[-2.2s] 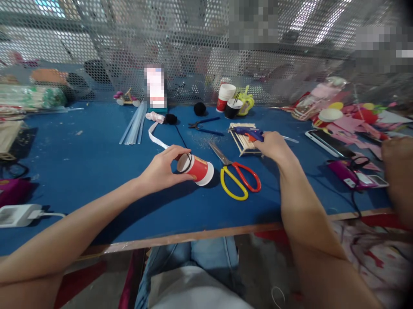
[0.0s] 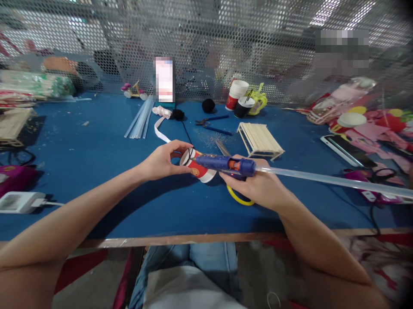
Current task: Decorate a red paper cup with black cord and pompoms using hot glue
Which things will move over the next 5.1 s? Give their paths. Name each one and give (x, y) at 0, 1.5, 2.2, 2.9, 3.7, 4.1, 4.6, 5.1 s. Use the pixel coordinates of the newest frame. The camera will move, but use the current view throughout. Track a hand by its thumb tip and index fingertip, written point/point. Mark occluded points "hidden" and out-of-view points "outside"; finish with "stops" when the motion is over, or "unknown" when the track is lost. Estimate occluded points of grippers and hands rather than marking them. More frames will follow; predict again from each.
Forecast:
red paper cup: (199, 167) (200, 169) (198, 168) (200, 167) (200, 168) (201, 170) (205, 178) (206, 178)
blue hot glue gun: (229, 166) (232, 164) (229, 167) (233, 161) (266, 125) (258, 132) (264, 139) (264, 139)
black cord: (192, 152) (193, 153) (192, 152) (193, 154) (192, 155) (194, 157) (200, 164) (207, 156)
left hand: (193, 171)/(194, 150) (193, 173)/(195, 150) (194, 171)/(193, 151) (193, 174)/(194, 150) (194, 174)/(194, 150) (194, 177)/(197, 152) (197, 186)/(204, 162) (200, 184)/(201, 155)
right hand: (224, 173)/(222, 173) (224, 173)/(227, 175) (222, 176)/(231, 178) (226, 168)/(226, 171) (261, 132)/(269, 137) (258, 133)/(265, 134) (193, 146)/(194, 163) (213, 135)/(214, 144)

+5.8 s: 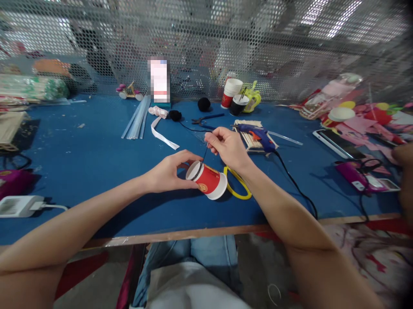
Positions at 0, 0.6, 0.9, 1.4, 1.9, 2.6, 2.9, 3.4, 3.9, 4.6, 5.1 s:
red paper cup: (207, 180) (207, 180) (207, 179) (205, 175) (199, 169) (198, 167) (199, 168) (199, 168) (199, 169) (199, 162) (197, 164)
black cord: (205, 154) (201, 159) (199, 160) (197, 159) (192, 158) stops
left hand: (199, 187)/(203, 162) (198, 187)/(206, 159) (197, 187)/(204, 162) (195, 183)/(197, 159) (194, 180)/(193, 157) (192, 178)/(192, 158) (193, 178)/(193, 158) (193, 178)/(193, 158) (193, 179)/(193, 158) (191, 175)/(194, 152) (187, 179)/(192, 155)
right hand: (204, 133)/(209, 142) (197, 143)/(202, 150) (193, 147)/(201, 154) (195, 146)/(200, 150) (194, 168)/(193, 157) (193, 168)/(192, 157) (194, 167)/(192, 156) (193, 167)/(193, 158) (194, 166)/(193, 158) (196, 172)/(196, 153) (194, 177)/(194, 157)

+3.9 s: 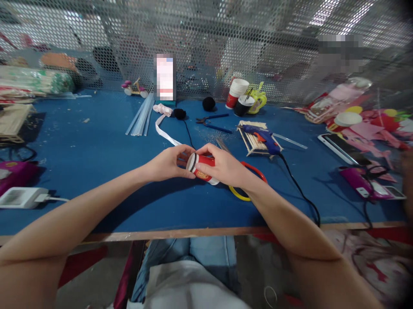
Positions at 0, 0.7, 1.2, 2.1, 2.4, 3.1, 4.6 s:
red paper cup: (203, 168) (203, 161) (200, 163) (210, 176) stops
black cord: (196, 156) (197, 152) (195, 155) (201, 159) stops
left hand: (196, 178)/(197, 157) (194, 174)/(198, 151) (191, 177)/(196, 154) (193, 179)/(205, 164) (196, 180)/(211, 160) (199, 177)/(203, 153) (202, 181)/(201, 146)
right hand: (197, 165)/(197, 157) (199, 171)/(200, 152) (197, 176)/(198, 156) (201, 150)/(205, 164) (200, 153)/(202, 157) (201, 148)/(203, 159) (194, 150)/(203, 155)

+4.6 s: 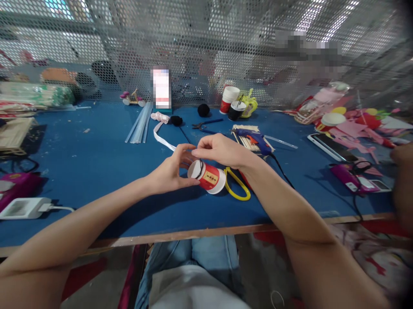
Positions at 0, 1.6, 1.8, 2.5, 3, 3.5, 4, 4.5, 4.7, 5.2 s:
red paper cup: (208, 177) (204, 170) (203, 168) stops
blue hot glue gun: (256, 139) (256, 118) (249, 130) (230, 156) (230, 156) (229, 157) (230, 156) (231, 156) stops
black cord: (201, 163) (194, 157) (192, 156) (190, 152) (190, 153) stops
left hand: (201, 183)/(198, 150) (195, 175)/(197, 155) (194, 173)/(195, 154) (193, 168)/(192, 150) (193, 169)/(192, 150) (192, 170)/(193, 150) (191, 170)/(194, 151) stops
right hand: (192, 155)/(200, 159) (251, 134)/(252, 137) (237, 143)/(237, 145) (222, 165)/(222, 168) (222, 164)/(223, 170) (225, 164)/(228, 171) (226, 164)/(226, 170) (229, 165)/(225, 167) (226, 161)/(223, 162) (226, 161)/(224, 163)

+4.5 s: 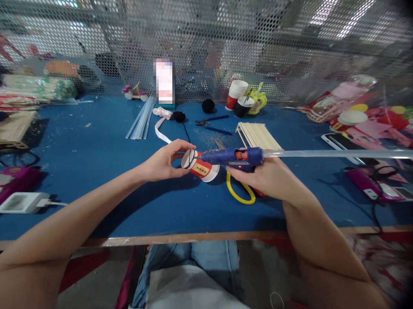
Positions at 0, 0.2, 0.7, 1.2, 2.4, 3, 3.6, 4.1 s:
blue hot glue gun: (236, 156) (235, 153) (235, 153) (234, 153) (234, 157) (230, 164) (234, 157) (232, 153)
right hand: (233, 166)/(229, 168) (231, 162)/(227, 162) (230, 161)/(228, 164) (228, 161)/(225, 162) (229, 163)/(230, 169) (225, 173)/(233, 176) (229, 167)/(229, 170) (225, 162)/(222, 161)

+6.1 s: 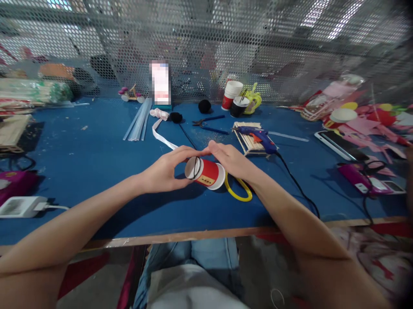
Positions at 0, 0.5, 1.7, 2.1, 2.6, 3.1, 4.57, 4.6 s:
left hand: (192, 179)/(207, 155) (194, 184)/(205, 155) (195, 183)/(202, 138) (195, 179)/(197, 138) (196, 181)/(202, 142) (196, 183)/(204, 142) (190, 174)/(191, 173) (190, 175)/(190, 173)
right hand: (207, 142)/(199, 159) (203, 145)/(201, 150) (194, 160)/(198, 162) (201, 150)/(207, 154) stops

